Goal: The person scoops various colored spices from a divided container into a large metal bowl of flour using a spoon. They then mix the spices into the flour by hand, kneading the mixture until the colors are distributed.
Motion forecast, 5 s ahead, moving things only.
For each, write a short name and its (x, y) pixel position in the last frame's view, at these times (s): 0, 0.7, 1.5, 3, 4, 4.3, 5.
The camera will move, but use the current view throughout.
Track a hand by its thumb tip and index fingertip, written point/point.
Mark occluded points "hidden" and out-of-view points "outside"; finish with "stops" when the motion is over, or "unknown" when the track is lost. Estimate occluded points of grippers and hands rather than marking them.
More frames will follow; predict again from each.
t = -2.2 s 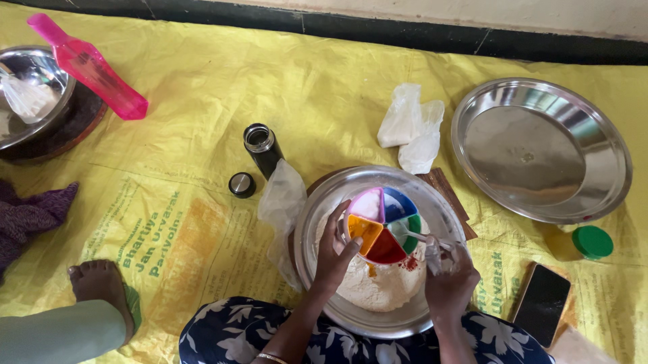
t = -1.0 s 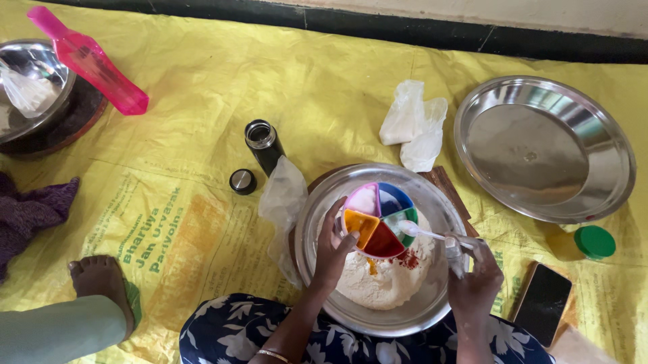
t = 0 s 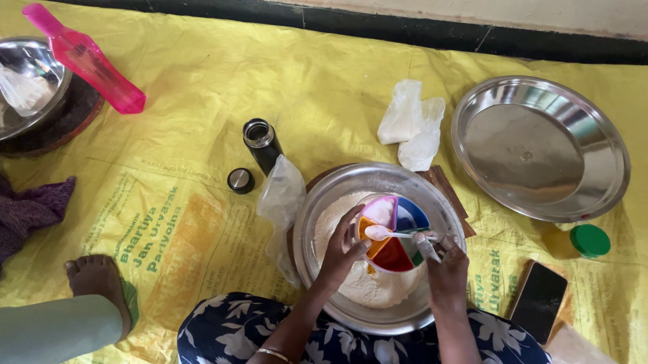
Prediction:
round multicolored divided spice container: (393, 233) (394, 234) (394, 234) (396, 226) (383, 223) (381, 228) (374, 231)
small white plastic spoon: (393, 235) (396, 231) (398, 234) (405, 225) hidden hidden hidden
clear round plastic lid: hidden hidden hidden hidden (385, 220) (382, 225) (374, 230)
left hand: (369, 244)/(360, 207) (369, 245)/(362, 208) (369, 244)/(361, 206) (355, 226)/(348, 200) (392, 268)/(407, 247) (355, 231)/(339, 198) (343, 218)/(344, 201)
right hand: (418, 240)/(419, 235) (411, 242)/(428, 229) (410, 244)/(428, 227) (429, 241)/(429, 226) (415, 258)/(421, 228) (413, 256)/(420, 227) (408, 241)/(409, 228)

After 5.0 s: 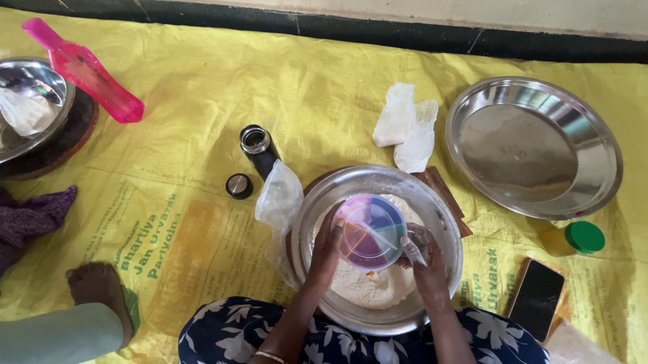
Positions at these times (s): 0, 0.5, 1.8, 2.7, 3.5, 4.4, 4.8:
round multicolored divided spice container: (371, 233) (372, 241) (394, 244) (394, 252) (498, 246) stops
clear round plastic lid: (371, 232) (372, 240) (395, 243) (395, 251) (502, 244) stops
left hand: (340, 220)/(341, 203) (343, 224)/(348, 206) (369, 247)/(364, 216) (367, 248)/(368, 222) (346, 233)/(346, 216) (150, 255)/(119, 247) (291, 220)/(273, 200)
right hand: (404, 241)/(405, 228) (411, 242)/(414, 228) (429, 239)/(425, 236) (428, 238)/(417, 230) (509, 248)/(511, 244) (523, 262)/(543, 257) (443, 251)/(443, 239)

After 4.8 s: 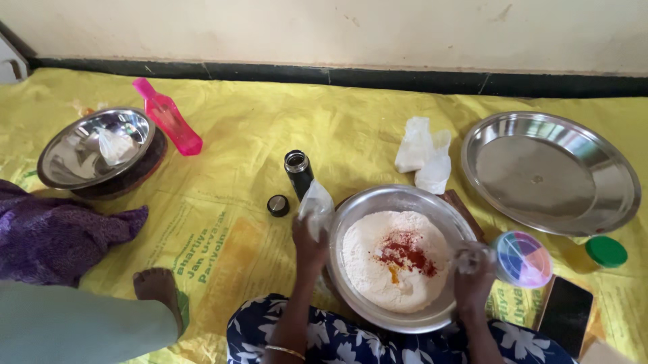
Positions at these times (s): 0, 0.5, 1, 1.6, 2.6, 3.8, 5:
left hand: (324, 230)/(309, 212) (338, 237)/(326, 215) (335, 236)/(330, 210) (337, 237)/(331, 212) stops
right hand: (463, 257)/(462, 246) (416, 260)/(424, 241) (377, 293)/(370, 269) (362, 266)/(365, 235) (368, 284)/(366, 255) (365, 274)/(368, 248) (397, 244)/(400, 220)

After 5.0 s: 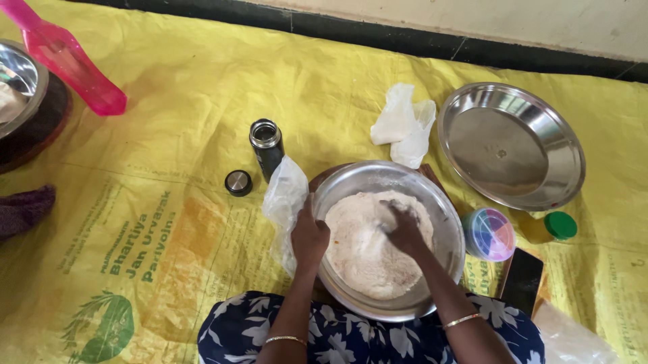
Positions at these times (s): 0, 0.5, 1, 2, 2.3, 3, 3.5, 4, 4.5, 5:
right hand: (375, 226)/(378, 199) (377, 271)/(363, 259) (354, 255)/(362, 222) (341, 275)/(334, 246) (396, 252)/(384, 235) (366, 260)/(370, 232) (345, 271)/(341, 238) (408, 233)/(410, 210) (344, 275)/(336, 254) (398, 226)/(403, 203)

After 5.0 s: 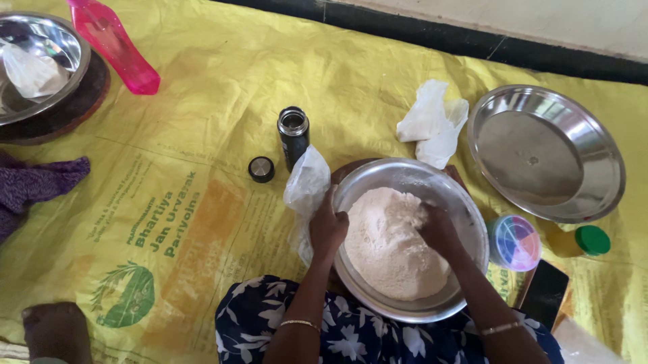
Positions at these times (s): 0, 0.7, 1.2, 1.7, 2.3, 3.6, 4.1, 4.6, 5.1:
right hand: (416, 225)/(422, 203) (408, 253)/(397, 236) (370, 267)/(367, 241) (383, 213)/(386, 190) (418, 262)/(411, 239) (401, 251)/(398, 236) (357, 230)/(367, 198) (419, 238)/(419, 220) (366, 263)/(358, 240)

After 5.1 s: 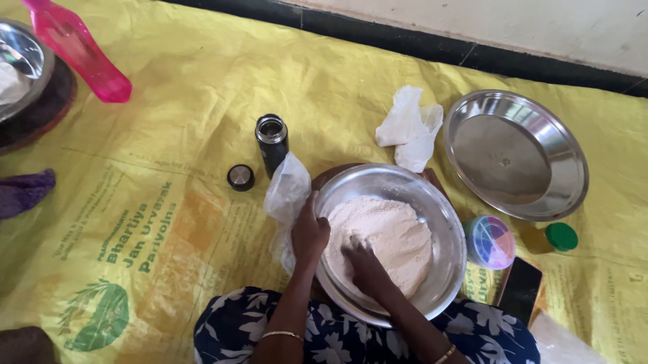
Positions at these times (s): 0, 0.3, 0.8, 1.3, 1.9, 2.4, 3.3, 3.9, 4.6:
right hand: (350, 268)/(341, 244) (400, 247)/(389, 230) (363, 270)/(353, 253) (373, 233)/(381, 203) (383, 257)/(378, 238) (361, 274)/(353, 253) (367, 275)/(352, 261) (355, 232)/(357, 211) (362, 239)/(374, 215)

